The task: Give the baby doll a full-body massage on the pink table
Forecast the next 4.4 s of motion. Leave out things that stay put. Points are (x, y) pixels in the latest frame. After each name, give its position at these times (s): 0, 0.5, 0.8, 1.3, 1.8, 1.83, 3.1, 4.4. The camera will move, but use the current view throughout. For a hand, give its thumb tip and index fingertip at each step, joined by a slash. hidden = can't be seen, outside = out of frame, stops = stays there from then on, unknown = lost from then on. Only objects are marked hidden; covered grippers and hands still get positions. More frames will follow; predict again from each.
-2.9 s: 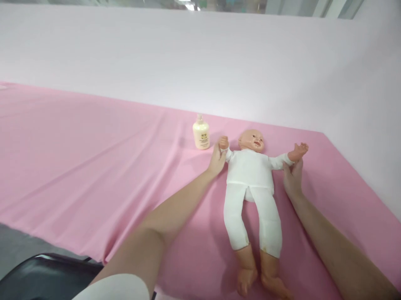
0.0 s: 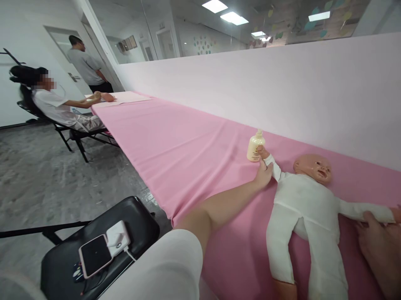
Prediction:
baby doll in white outfit: (304, 212) (302, 210) (302, 211) (301, 211) (296, 215) (296, 215) (297, 208) (294, 207)
left hand: (273, 163)/(268, 155) (264, 163)/(259, 158) (266, 160)/(259, 153) (283, 179)/(296, 175) (284, 172)/(279, 158) (282, 171)/(276, 157) (281, 178)/(280, 176) (281, 174)/(282, 163)

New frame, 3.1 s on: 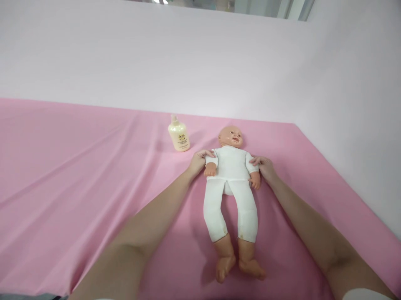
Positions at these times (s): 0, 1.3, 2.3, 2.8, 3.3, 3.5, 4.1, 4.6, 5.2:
left hand: (211, 158)/(210, 157) (212, 154)/(210, 144) (212, 156)/(210, 147) (211, 153)/(211, 145) (212, 154)/(209, 143) (212, 155)/(206, 141) (209, 159)/(212, 152) (210, 152)/(210, 144) (213, 154)/(210, 144)
right hand: (254, 163)/(255, 164) (252, 158)/(252, 149) (251, 161)/(252, 153) (253, 157)/(255, 148) (252, 159)/(255, 147) (253, 159)/(258, 145) (254, 164)/(252, 160) (254, 157)/(258, 148) (252, 158)/(253, 148)

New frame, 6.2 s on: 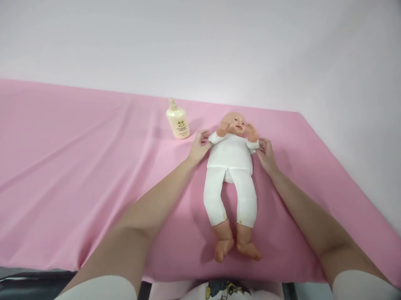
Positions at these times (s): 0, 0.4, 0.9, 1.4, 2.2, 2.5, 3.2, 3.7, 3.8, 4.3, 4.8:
left hand: (211, 143)/(209, 133) (210, 141)/(212, 132) (212, 143)/(212, 138) (211, 145)/(208, 142) (212, 143)/(209, 134) (209, 142)/(210, 134) (211, 144)/(207, 132) (211, 145)/(210, 140) (210, 143)/(208, 134) (211, 142)/(209, 132) (212, 143)/(208, 130)
right hand: (254, 148)/(257, 141) (253, 146)/(256, 137) (251, 148)/(255, 137) (256, 151)/(256, 150) (260, 144)/(265, 136) (255, 145)/(257, 138) (256, 149)/(260, 142) (254, 150)/(256, 146) (255, 147)/(258, 140) (254, 145)/(256, 136) (252, 147)/(258, 134)

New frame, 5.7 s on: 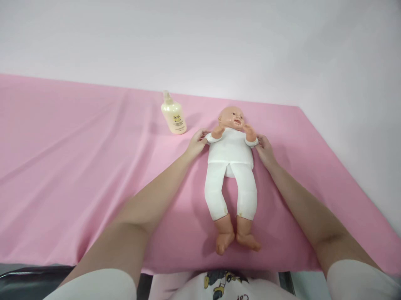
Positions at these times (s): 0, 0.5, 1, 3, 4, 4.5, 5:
left hand: (210, 139)/(210, 134) (209, 137)/(208, 128) (212, 139)/(204, 124) (211, 138)/(207, 126) (209, 138)/(207, 129) (208, 139)/(209, 129) (211, 139)/(204, 125)
right hand: (252, 142)/(253, 138) (252, 141)/(256, 132) (250, 144)/(257, 128) (251, 142)/(256, 130) (253, 141)/(255, 134) (252, 141)/(256, 132) (251, 142)/(259, 129)

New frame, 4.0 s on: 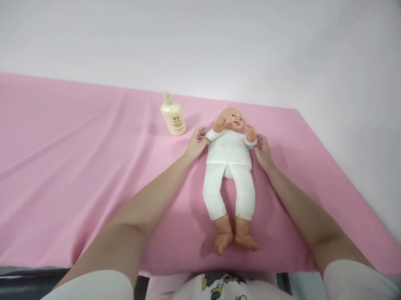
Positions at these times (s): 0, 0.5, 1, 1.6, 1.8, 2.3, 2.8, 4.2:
left hand: (208, 140)/(206, 130) (207, 140)/(208, 130) (210, 140)/(203, 126) (206, 143)/(207, 140) (206, 144)/(210, 137) (207, 137)/(206, 126) (208, 138)/(209, 136) (212, 137)/(209, 127)
right hand: (251, 143)/(254, 135) (251, 142)/(255, 134) (250, 144)/(258, 130) (255, 148)/(259, 149) (253, 147)/(253, 145) (253, 141)/(258, 132) (251, 143)/(255, 133) (253, 140)/(263, 127)

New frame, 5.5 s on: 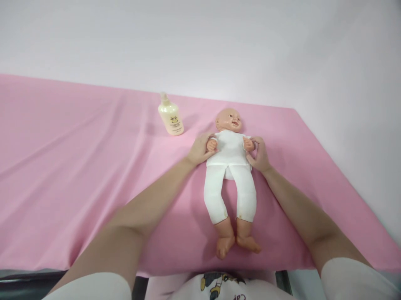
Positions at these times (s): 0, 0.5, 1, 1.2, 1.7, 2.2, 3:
left hand: (219, 150)/(217, 135) (211, 138)/(207, 123) (212, 139)/(204, 129) (212, 139)/(194, 121) (218, 149)/(217, 140) (212, 138)/(202, 122) (211, 138)/(204, 128)
right hand: (246, 151)/(250, 141) (248, 143)/(255, 126) (247, 143)/(250, 133) (249, 143)/(257, 130) (250, 146)/(252, 140) (251, 142)/(258, 126) (249, 142)/(256, 131)

